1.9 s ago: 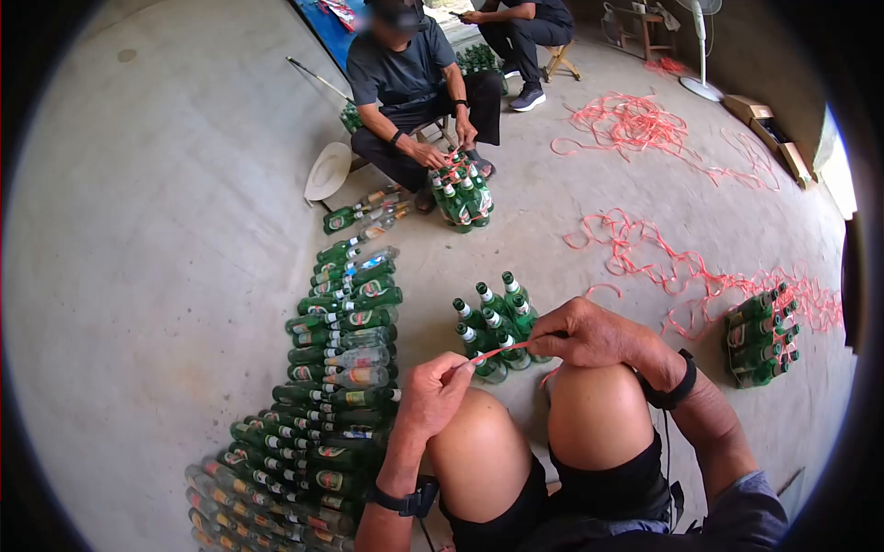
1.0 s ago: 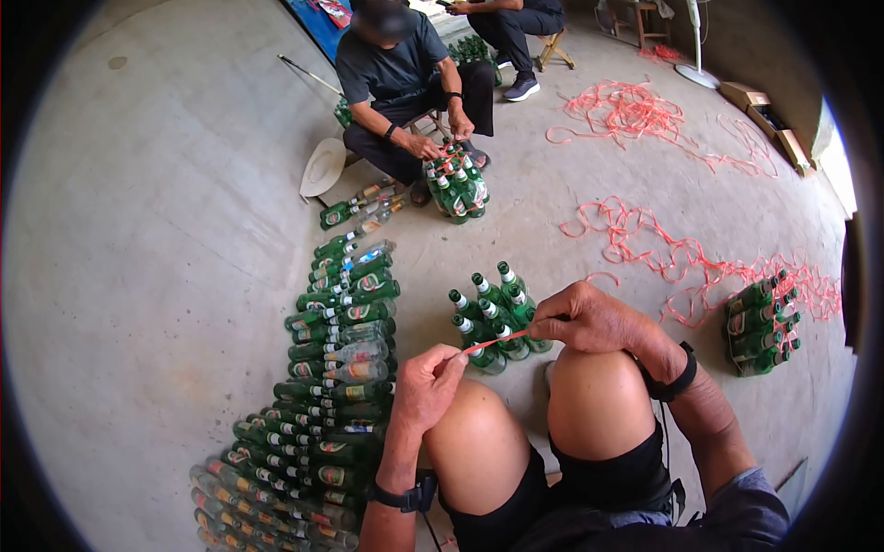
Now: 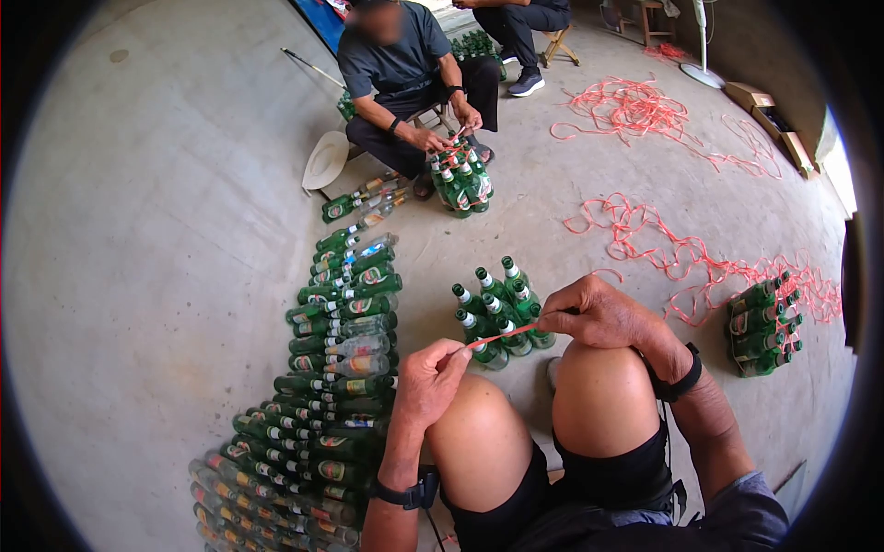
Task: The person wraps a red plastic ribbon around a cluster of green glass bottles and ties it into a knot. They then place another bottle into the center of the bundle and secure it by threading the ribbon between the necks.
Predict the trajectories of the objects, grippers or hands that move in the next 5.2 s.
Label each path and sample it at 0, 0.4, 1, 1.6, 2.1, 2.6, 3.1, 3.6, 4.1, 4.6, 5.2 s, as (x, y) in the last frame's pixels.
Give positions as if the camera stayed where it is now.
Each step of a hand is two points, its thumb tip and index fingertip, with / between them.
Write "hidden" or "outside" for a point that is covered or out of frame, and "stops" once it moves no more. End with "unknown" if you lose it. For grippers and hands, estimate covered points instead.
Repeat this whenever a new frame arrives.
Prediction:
red plastic ribbon: (503, 335) (501, 334) (501, 333) (511, 328) (512, 296) (490, 266) (477, 279) (542, 289) (539, 297) (542, 301) (545, 311)
left hand: (466, 352)/(465, 354) (465, 352)/(464, 354) (463, 352)/(463, 353) (457, 354)/(457, 360) (449, 325)/(449, 332) (430, 310)/(432, 317) (430, 307)/(434, 315) (461, 333)/(464, 337) (459, 364)/(460, 366) (457, 375)/(457, 376) (457, 398)/(456, 395)
right hand: (546, 326)/(546, 328) (545, 324)/(549, 327) (544, 321)/(548, 324) (566, 308)/(569, 311) (574, 271)/(580, 277) (548, 225)/(555, 229) (526, 246)/(533, 251) (545, 290)/(552, 294) (547, 295)/(552, 300) (550, 297)/(554, 302) (552, 306)/(556, 312)

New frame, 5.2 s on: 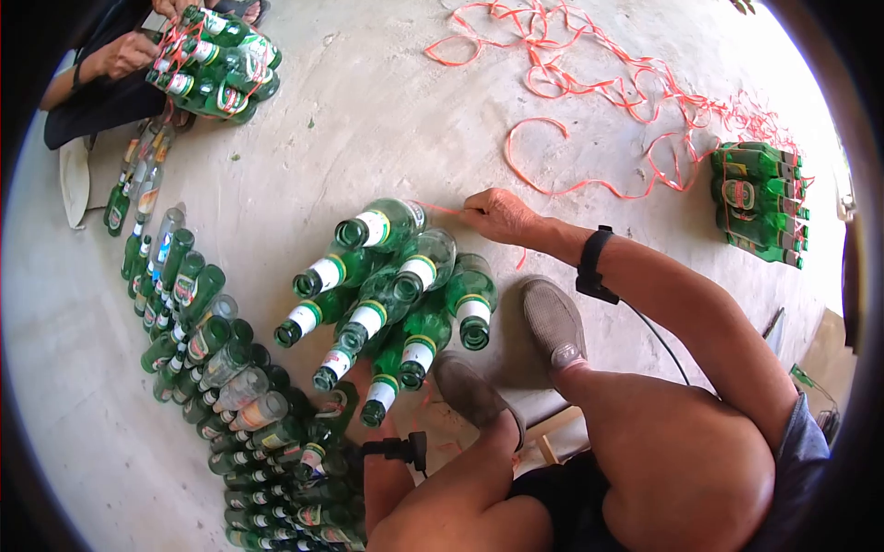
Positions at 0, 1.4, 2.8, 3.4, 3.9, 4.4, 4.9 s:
red plastic ribbon: (445, 211) (464, 232) (456, 237) stops
left hand: (383, 377)/(379, 373) (425, 353)/(428, 353) (495, 321)/(499, 326) (513, 296)/(521, 306) (515, 298)/(525, 305) (515, 300)/(525, 305) (511, 303)/(523, 313)
right hand: (463, 217)/(471, 220) (487, 256)/(490, 254) (499, 275)/(502, 275) (508, 283)/(511, 292) (509, 285)/(512, 282) (508, 289)/(513, 296) (508, 293)/(509, 305)

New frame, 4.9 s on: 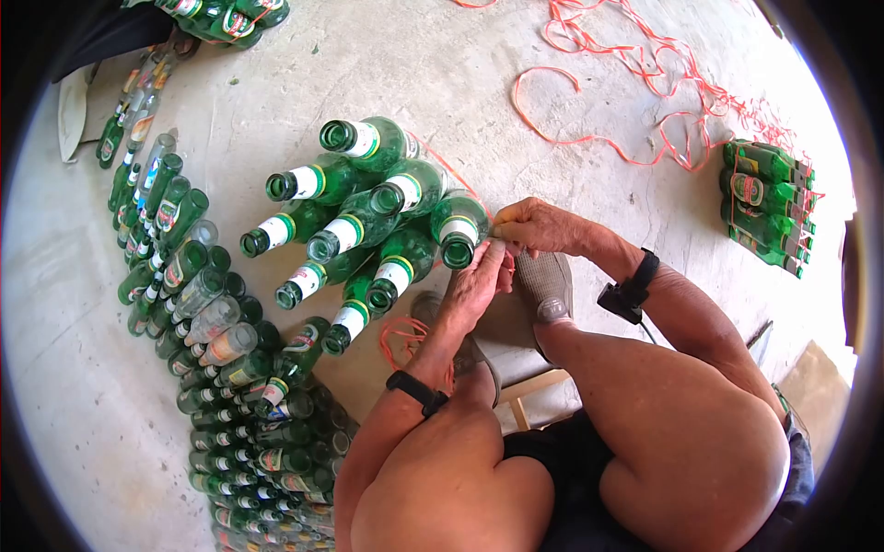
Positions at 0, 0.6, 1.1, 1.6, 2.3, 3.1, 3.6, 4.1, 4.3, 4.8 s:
left hand: (501, 244)/(512, 257) (499, 244)/(506, 263) (493, 242)/(509, 257) (494, 241)/(513, 249) (488, 246)/(497, 264) (479, 248)/(495, 262) (460, 250)/(484, 243) (461, 253)/(477, 240) (467, 245)/(479, 247) (479, 249)/(473, 261)
right hand: (498, 233)/(498, 247) (496, 235)/(497, 253) (499, 264)/(496, 261) (508, 265)/(496, 259) (498, 241)/(499, 252) (490, 240)/(483, 240) (495, 246)/(482, 242) (502, 247)/(490, 250) (500, 249)/(488, 253) (492, 261)/(492, 257)

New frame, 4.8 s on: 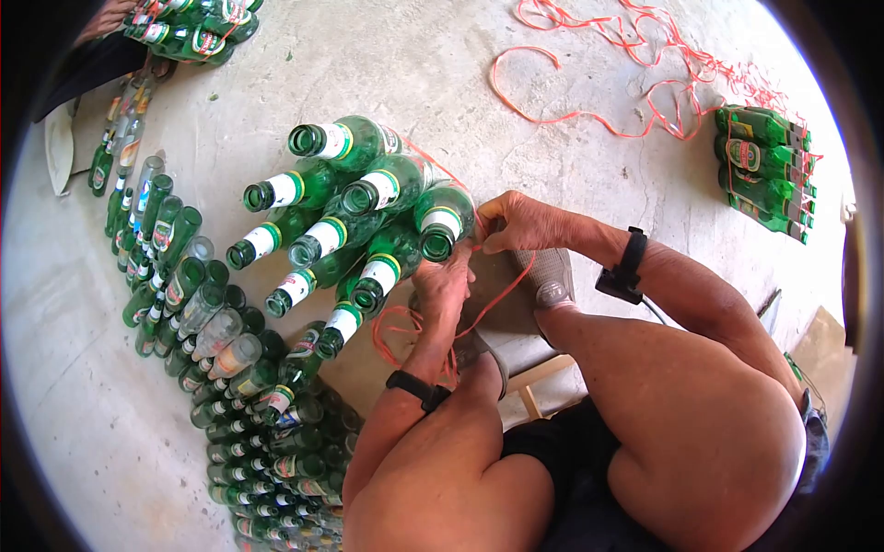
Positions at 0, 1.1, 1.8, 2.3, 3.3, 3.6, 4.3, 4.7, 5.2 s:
left hand: (470, 239)/(466, 252) (476, 266)/(472, 257) (454, 271)/(451, 260) (443, 270)/(449, 264) (466, 273)/(467, 263) (483, 256)/(486, 251) (501, 248)/(501, 245) (495, 248)/(493, 243) (486, 251)/(488, 248)
right hand: (484, 250)/(484, 245) (484, 244)/(484, 239) (480, 218)/(476, 212) (487, 205)/(484, 205) (490, 203)/(486, 206) (487, 204)/(485, 204) (484, 195)/(487, 196) (480, 188)/(482, 189) (483, 184)/(486, 186)

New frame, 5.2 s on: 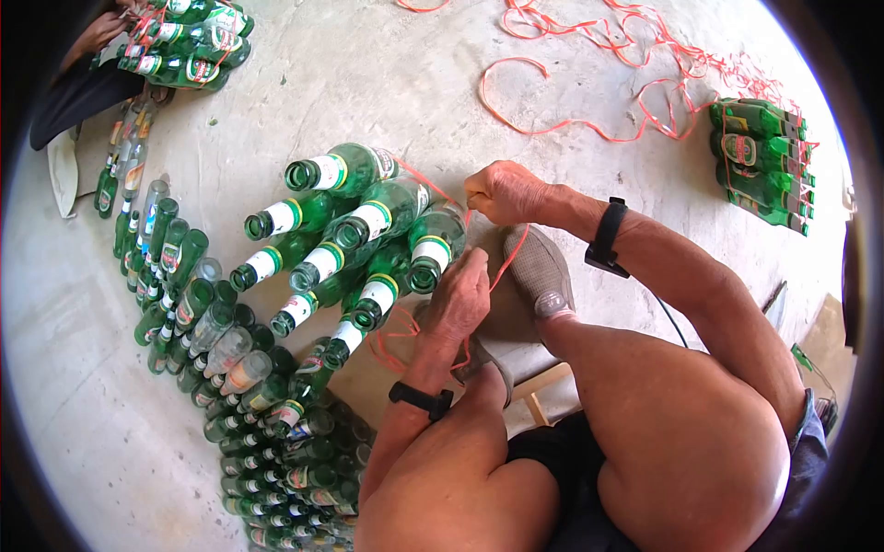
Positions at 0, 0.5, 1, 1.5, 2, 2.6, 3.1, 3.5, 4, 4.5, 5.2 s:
left hand: (481, 266)/(483, 263) (480, 267)/(482, 262) (478, 269)/(477, 266) (472, 276)/(472, 273) (472, 277)/(469, 278) (495, 279)/(498, 274) (504, 272)/(507, 269) (476, 255)/(488, 261) (465, 244)/(468, 248) (465, 247)/(471, 252) (474, 247)/(480, 245)
right hand: (477, 199)/(480, 201) (478, 201)/(491, 199) (474, 215)/(498, 203) (474, 213)/(496, 201) (475, 216)/(496, 202) (487, 228)/(502, 233) (486, 250)/(494, 258) (489, 248)/(493, 256) (492, 243)/(498, 248) (471, 221)/(487, 216) (506, 237)/(510, 243)

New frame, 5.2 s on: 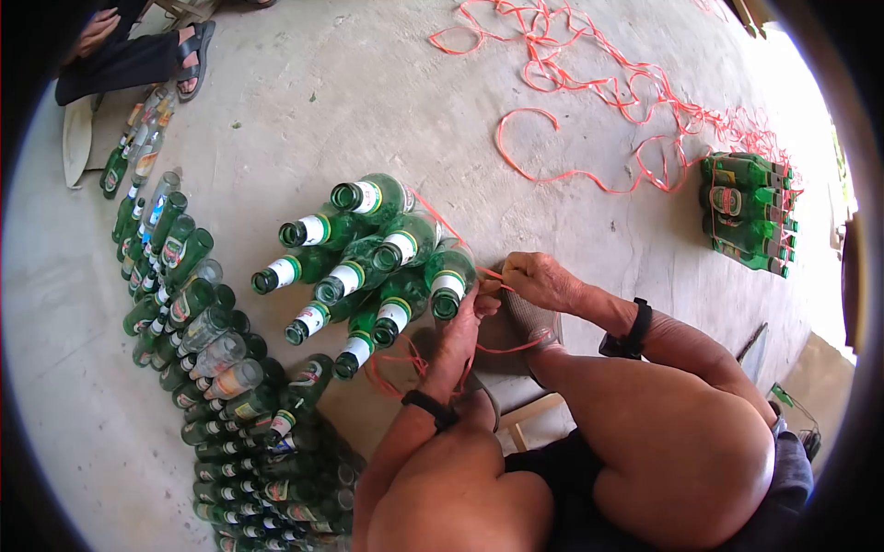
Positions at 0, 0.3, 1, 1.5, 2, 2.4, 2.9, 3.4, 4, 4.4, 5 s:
right hand: (509, 273)/(511, 279) (505, 299)/(507, 312) (488, 274)/(492, 288) (494, 274)/(493, 281) (492, 273)/(496, 276) (488, 270)/(485, 270) (485, 273)/(481, 276) (484, 272)/(483, 271) (488, 272)/(481, 275) (486, 278)/(479, 281) (482, 265)/(479, 269)

